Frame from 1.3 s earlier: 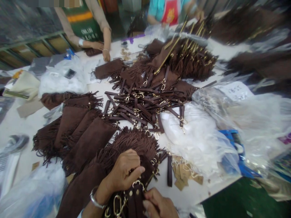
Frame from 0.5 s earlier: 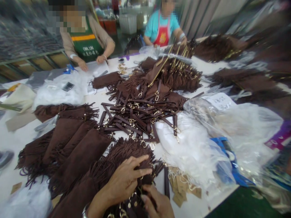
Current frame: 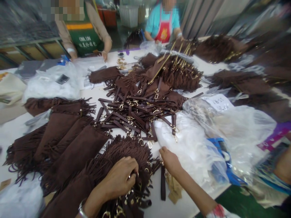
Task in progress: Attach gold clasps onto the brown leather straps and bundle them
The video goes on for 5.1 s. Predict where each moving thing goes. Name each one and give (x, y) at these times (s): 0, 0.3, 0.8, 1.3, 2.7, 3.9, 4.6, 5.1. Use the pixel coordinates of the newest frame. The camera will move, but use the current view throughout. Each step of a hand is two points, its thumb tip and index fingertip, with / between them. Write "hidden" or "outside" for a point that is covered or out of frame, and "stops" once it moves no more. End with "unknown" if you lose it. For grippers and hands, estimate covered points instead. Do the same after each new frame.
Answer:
brown leather wrist strap with gold clasp: (163, 182) (163, 182) (163, 182) (159, 184) (128, 156) (141, 188) (145, 188) (145, 191)
left hand: (132, 176)/(137, 175) (134, 175)/(136, 177) (133, 175)/(136, 178) (136, 175)/(137, 179) (139, 173)/(139, 177) (138, 171)/(138, 176) stops
right hand: (165, 155)/(160, 155) (164, 155)/(162, 155) (164, 155)/(158, 153) (166, 158)/(164, 157) (154, 146)/(151, 150) (143, 182)/(147, 178) (142, 177)/(144, 174) (141, 174)/(145, 172)

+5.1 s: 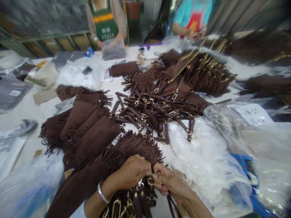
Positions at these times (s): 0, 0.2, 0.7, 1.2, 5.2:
left hand: (151, 171)/(149, 176) (151, 172)/(149, 177) (151, 170)/(150, 176) (151, 179)/(154, 185) (156, 178)/(157, 179)
right hand: (153, 175)/(156, 174) (153, 175)/(157, 174) (156, 169)/(159, 170) unknown

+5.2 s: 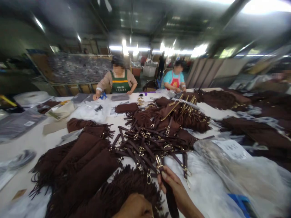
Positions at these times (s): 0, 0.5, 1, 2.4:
brown leather wrist strap with gold clasp: (169, 193) outside outside outside
left hand: outside (150, 216)/outside (148, 214)/(151, 217) (153, 208)/(147, 217)
right hand: (163, 173)/(158, 171) (167, 196)/(162, 199) outside outside

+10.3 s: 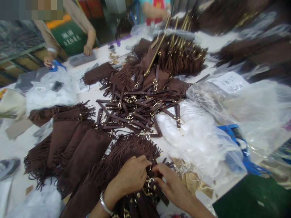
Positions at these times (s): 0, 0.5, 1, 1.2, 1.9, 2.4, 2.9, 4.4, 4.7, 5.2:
brown leather wrist strap with gold clasp: hidden (142, 129) (142, 129) (141, 128) (142, 136) (155, 168) (158, 167) (184, 174) (154, 190) hidden
left hand: (145, 170)/(152, 167) (146, 168)/(151, 168) (143, 167)/(147, 170) (143, 167)/(147, 169) (144, 169)/(149, 169) (145, 166)/(147, 168) (146, 167)/(147, 169) (149, 164)/(148, 171) (148, 168)/(148, 172) (153, 175)/(155, 171)
right hand: (156, 177)/(153, 176) (152, 168)/(151, 172) (151, 135)/(144, 135) (146, 135)/(145, 136) (141, 137)/(142, 137) (156, 162)/(155, 166) (156, 163)/(152, 166) (158, 177)/(155, 178) (145, 195)/(143, 195) (141, 206)/(143, 205)

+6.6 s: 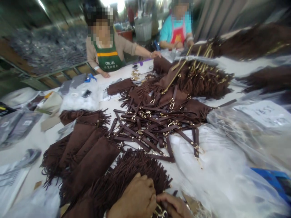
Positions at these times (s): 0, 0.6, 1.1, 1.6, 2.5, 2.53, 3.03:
brown leather wrist strap with gold clasp: hidden (127, 146) (169, 157) (173, 161) (171, 185) (171, 187) outside
left hand: (156, 196)/(155, 199) (89, 165)/(94, 168) (154, 197)/(152, 203) (153, 198)/(157, 201) (152, 195)/(161, 200) (152, 195)/(161, 200) (153, 198)/(160, 200)
right hand: (163, 200)/(157, 204) (128, 149)/(129, 148) (168, 162)/(170, 165) (155, 154)/(153, 156) (166, 181)/(162, 177) (165, 181)/(163, 177) (166, 210)/(163, 204)

